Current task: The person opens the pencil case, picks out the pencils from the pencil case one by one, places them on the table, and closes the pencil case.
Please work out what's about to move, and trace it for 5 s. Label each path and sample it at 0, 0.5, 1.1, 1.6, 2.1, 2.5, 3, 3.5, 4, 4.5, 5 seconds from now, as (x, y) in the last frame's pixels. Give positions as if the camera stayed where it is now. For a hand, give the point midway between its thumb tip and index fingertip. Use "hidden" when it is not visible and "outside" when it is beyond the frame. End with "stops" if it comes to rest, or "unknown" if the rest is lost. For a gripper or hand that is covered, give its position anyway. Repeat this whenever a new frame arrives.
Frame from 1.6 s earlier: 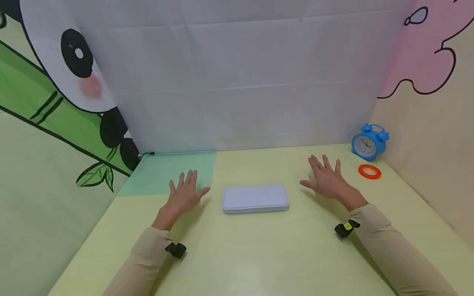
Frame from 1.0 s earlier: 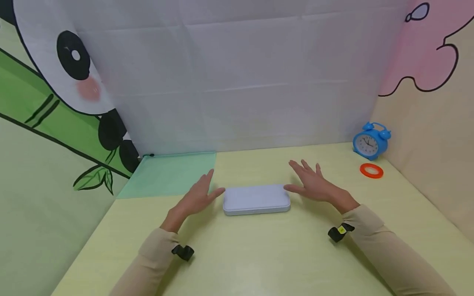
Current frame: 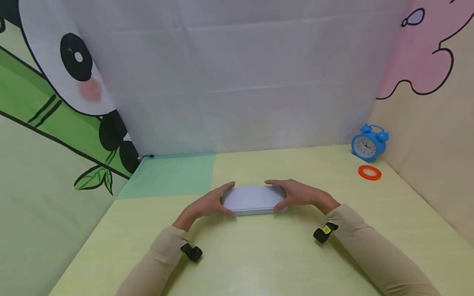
left hand: (229, 197) (232, 201) (233, 201) (234, 200) (233, 201) (229, 198) (223, 193) (221, 191) (223, 194) (225, 200) (225, 200)
right hand: (262, 196) (262, 203) (261, 203) (261, 202) (261, 200) (261, 194) (268, 184) (276, 171) (274, 179) (271, 182) (271, 184)

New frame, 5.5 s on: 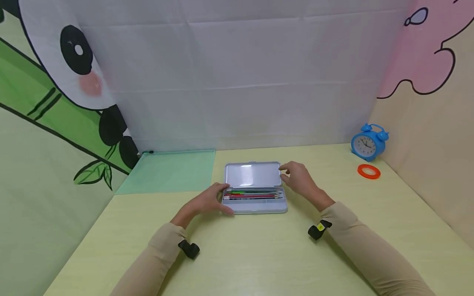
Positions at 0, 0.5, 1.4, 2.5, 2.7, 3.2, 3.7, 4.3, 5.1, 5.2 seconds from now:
green pencil: hidden hidden (252, 191) (252, 187) (258, 182) (278, 174) (300, 177) (316, 186) stops
right hand: (272, 174) (260, 191) (252, 191) (251, 187) (254, 182) (274, 176) (296, 178) (311, 186) stops

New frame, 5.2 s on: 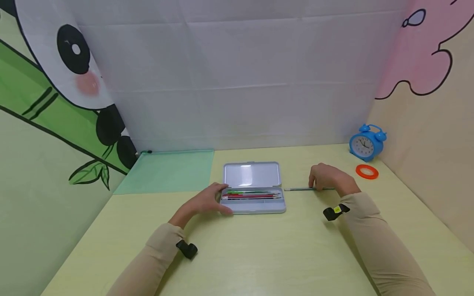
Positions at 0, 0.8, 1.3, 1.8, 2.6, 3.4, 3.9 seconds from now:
right hand: (307, 187) (306, 188) (303, 181) (287, 174) (264, 188) (247, 199) (245, 199)

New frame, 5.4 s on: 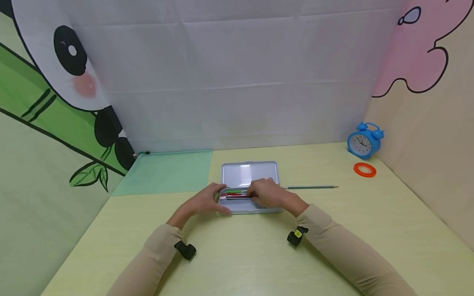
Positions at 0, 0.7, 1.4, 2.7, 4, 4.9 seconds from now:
dark blue striped pencil: (248, 196) (251, 189) (260, 183) (294, 177) (310, 193) (310, 192)
right hand: (242, 199) (243, 191) (254, 185) (287, 177) (304, 192) (303, 190)

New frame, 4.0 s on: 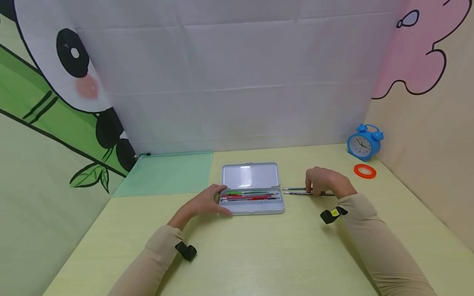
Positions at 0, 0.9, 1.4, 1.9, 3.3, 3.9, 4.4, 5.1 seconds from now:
right hand: (304, 193) (303, 191) (304, 190) (304, 189) (303, 186) (286, 184) (265, 189) (249, 194)

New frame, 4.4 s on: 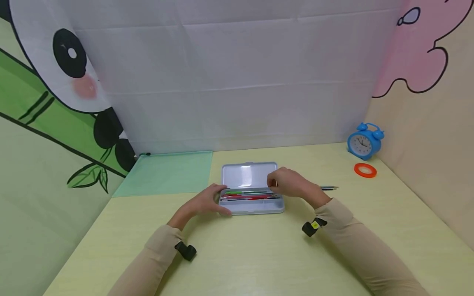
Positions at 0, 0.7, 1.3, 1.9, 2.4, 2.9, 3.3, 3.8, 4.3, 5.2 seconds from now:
red striped pencil: hidden hidden hidden hidden hidden hidden (247, 197) (247, 196) (248, 194) (253, 187)
right hand: (264, 189) (247, 194) (245, 196) (243, 197) (243, 197) (244, 198) (243, 198) (242, 198) (240, 194) (248, 189)

